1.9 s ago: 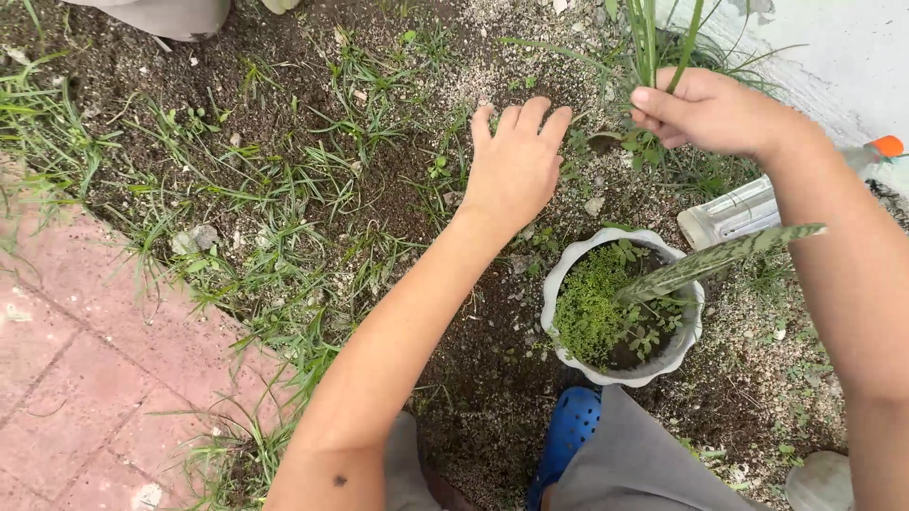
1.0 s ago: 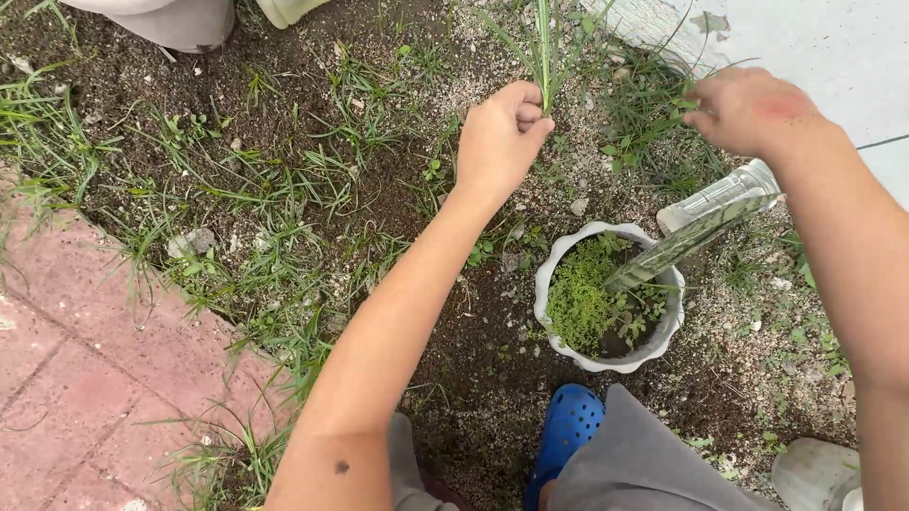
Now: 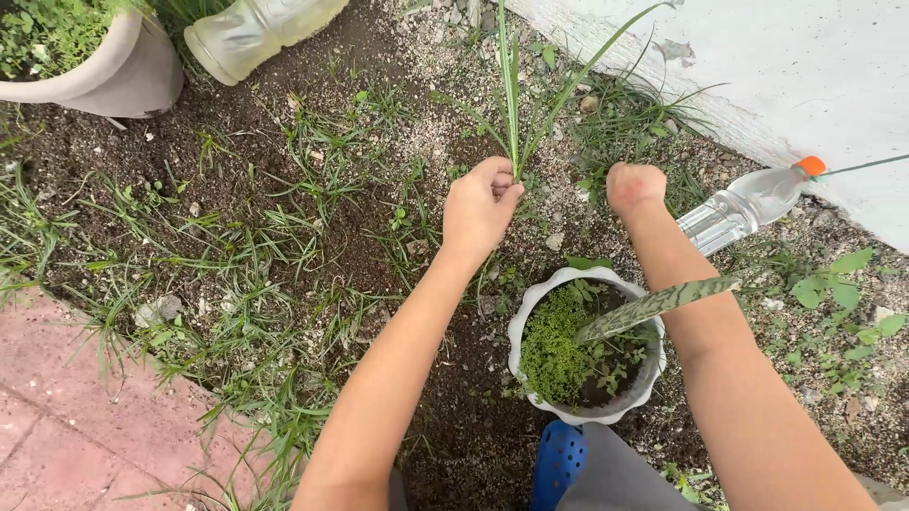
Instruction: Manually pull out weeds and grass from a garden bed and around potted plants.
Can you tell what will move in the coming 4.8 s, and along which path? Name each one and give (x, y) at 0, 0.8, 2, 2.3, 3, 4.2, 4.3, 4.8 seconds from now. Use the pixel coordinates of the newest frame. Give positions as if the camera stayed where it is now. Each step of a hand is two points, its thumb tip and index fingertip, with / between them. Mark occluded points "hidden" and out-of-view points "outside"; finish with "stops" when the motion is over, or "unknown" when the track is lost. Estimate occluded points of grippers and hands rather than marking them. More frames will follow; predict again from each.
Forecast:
long-bladed grass weeds: (514, 114) (553, 107) (404, 87) (336, 125) (181, 470) hidden hidden hidden
left hand: (520, 190)/(514, 177) (522, 200)/(524, 177) (401, 172)/(394, 155) (326, 185)/(320, 172) outside/(191, 502) (448, 210)/(444, 177) (488, 209)/(484, 173) (550, 192)/(543, 161)
right hand: (620, 180)/(625, 180) (644, 171)/(651, 168) (433, 159)/(459, 153) (359, 184)/(399, 194) (221, 497)/(190, 466) (652, 120)/(649, 88) (705, 123)/(695, 92) (618, 174)/(606, 166)

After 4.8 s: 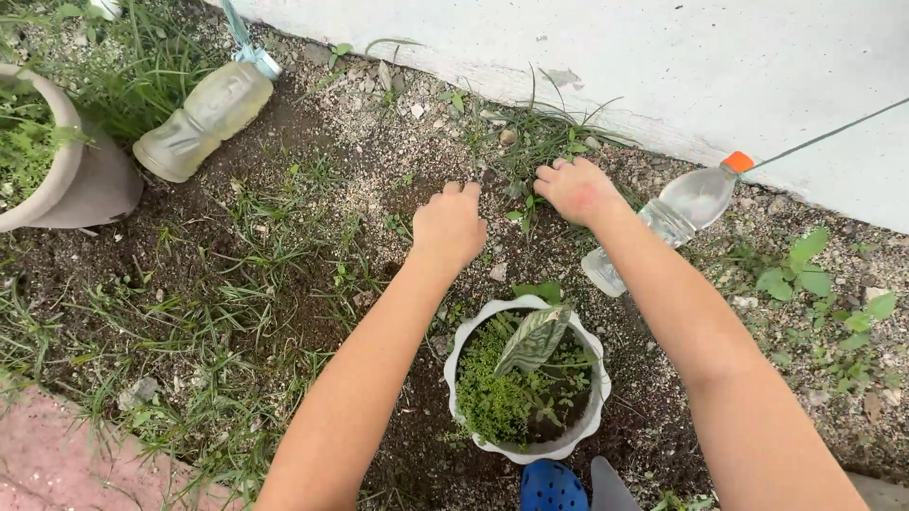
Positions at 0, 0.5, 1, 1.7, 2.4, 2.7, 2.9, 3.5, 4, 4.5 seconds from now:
bunch of short grass tufts: (547, 139) (544, 118) (546, 144) (488, 182) (466, 189) (454, 200) (455, 212) (476, 215) (526, 207) (507, 208)
left hand: (479, 226)/(468, 198) (468, 228)/(454, 205) (460, 237)/(449, 216) (482, 194)/(476, 177) (440, 222)/(439, 210) (436, 230)/(434, 221) (432, 228)/(432, 220) (452, 221)/(454, 212) (501, 213)/(503, 209) (475, 232)/(477, 229)
right hand: (560, 194)/(549, 187) (530, 142)/(533, 133) (568, 150)/(562, 145) (488, 189)/(491, 186) (576, 155)/(575, 132) (584, 155)/(587, 149) (602, 164)/(598, 161) (577, 157)/(576, 165) (529, 180)/(530, 171) (596, 227)/(607, 229)

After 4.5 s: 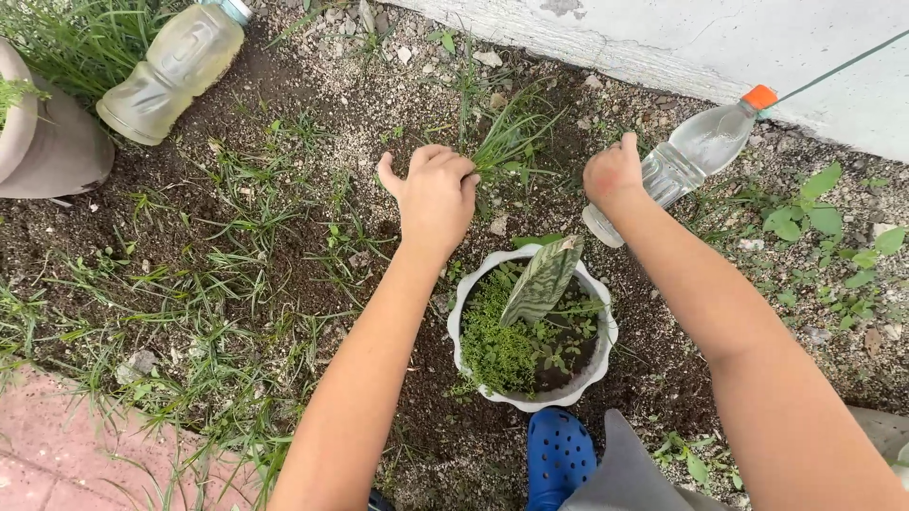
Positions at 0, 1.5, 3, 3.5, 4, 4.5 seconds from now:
bunch of short grass tufts: (506, 145) (480, 172) (391, 156) (477, 182) (517, 158) (542, 152)
clear plastic bottle with orange cap: (679, 163) (679, 163) (679, 163) (679, 163) (679, 163) (734, 216)
left hand: (472, 177)/(474, 174) (447, 185)/(452, 170) (383, 185)/(363, 153) (444, 194)/(453, 177) (475, 176)/(484, 170) (511, 167)/(519, 161)
right hand: (597, 173)/(608, 176) (474, 146)/(492, 150) (506, 93)/(511, 96) (484, 149)/(499, 155) (558, 146)/(567, 145) (655, 218)/(665, 213)

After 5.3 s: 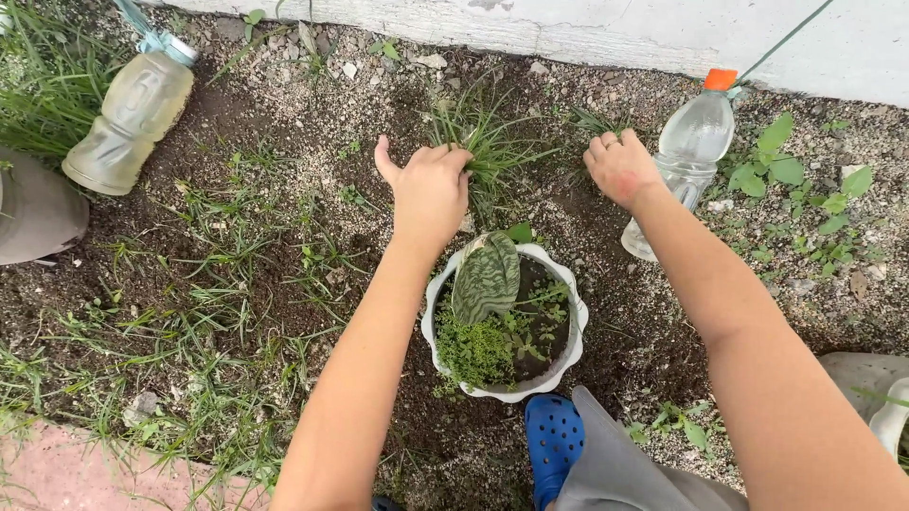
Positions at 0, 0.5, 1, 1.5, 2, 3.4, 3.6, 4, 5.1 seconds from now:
clear plastic bottle with orange cap: (686, 163) (685, 167) (683, 162) (683, 162) (683, 162) (705, 168) (710, 169) (703, 170) (688, 159)
right hand: (604, 171)/(600, 160) (609, 172)/(621, 170) (543, 139)/(557, 138) (537, 104)/(533, 85) (596, 144)/(604, 134) (615, 145)/(623, 152) (617, 149)/(624, 156) (625, 140)/(637, 148) (595, 185)/(597, 169)

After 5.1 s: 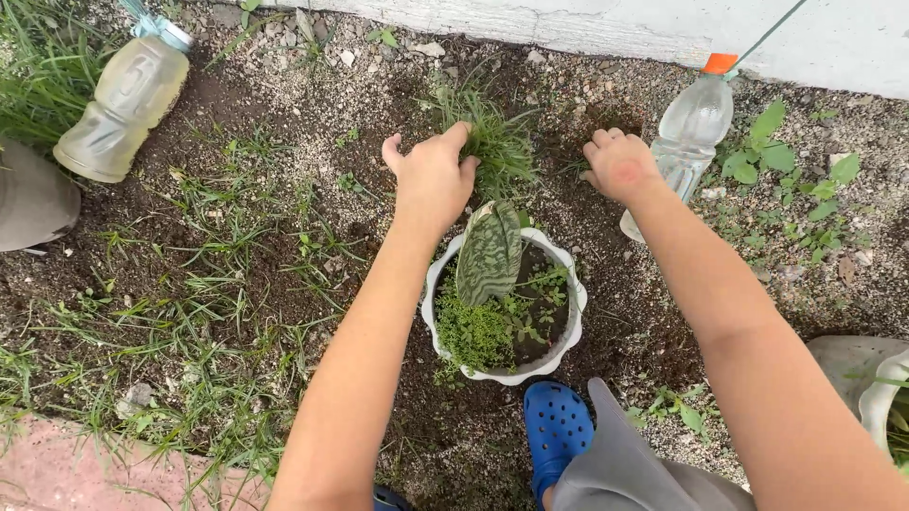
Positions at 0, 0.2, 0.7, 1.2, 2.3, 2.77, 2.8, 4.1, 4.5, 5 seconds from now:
bunch of short grass tufts: (491, 139) (491, 142) (478, 148) (428, 153) outside outside outside hidden hidden hidden
small weed sprig: hidden hidden hidden hidden hidden hidden hidden hidden (369, 221) (348, 191)
left hand: (469, 163)/(470, 136) (470, 164)/(471, 138) (455, 168)/(456, 143) (407, 169)/(404, 141) outside outside outside (283, 242)/(275, 232) (278, 243)/(273, 224) (258, 247)/(258, 225)
right hand: (590, 175)/(592, 159) (587, 169)/(591, 160) (598, 152)/(605, 155) (519, 91)/(540, 92) outside (258, 507)/(246, 482) (258, 498)/(247, 475) (359, 227)/(365, 221) (368, 222)/(371, 222) (344, 194)/(353, 188)

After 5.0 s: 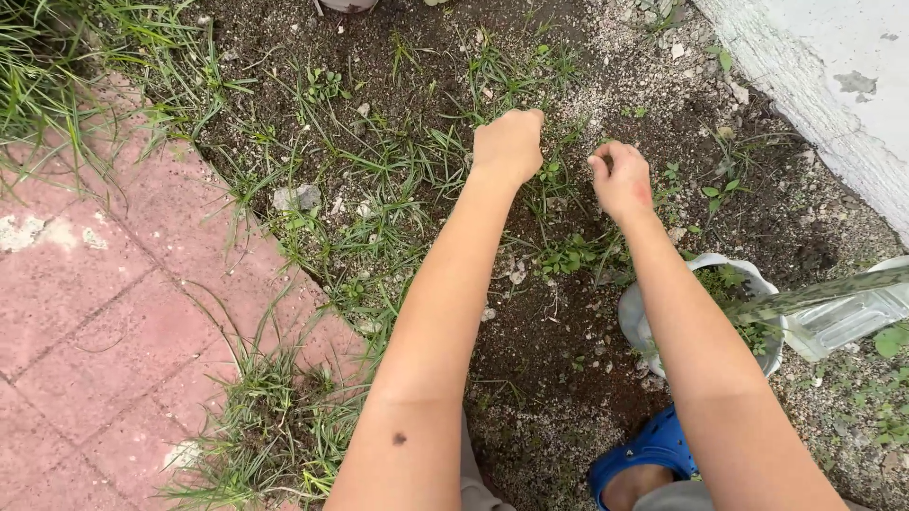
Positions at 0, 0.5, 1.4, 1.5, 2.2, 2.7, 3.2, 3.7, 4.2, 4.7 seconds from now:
small weed sprig: (596, 156) (578, 138) (294, 327) hidden hidden hidden hidden hidden hidden hidden
thin weed sprig: hidden hidden hidden hidden hidden (509, 249) (471, 240) (548, 195) (551, 178) (537, 173)
left hand: (520, 151)/(530, 133) (575, 145)/(578, 132) (309, 341)/(286, 320) (341, 319)/(322, 301) (362, 331)/(348, 310) (441, 211)/(439, 182) (459, 214)/(460, 193) (474, 207)/(470, 190) (545, 178)/(543, 184) (527, 188)/(529, 196)
right hand: (594, 157)/(600, 157) (567, 144)/(565, 144) (394, 329)/(374, 304) (404, 329)/(382, 286) (508, 274)/(509, 259) (517, 257)/(520, 238) (466, 253)/(468, 247) (534, 196)/(544, 201) (545, 213)/(561, 203) (573, 241)/(574, 237)

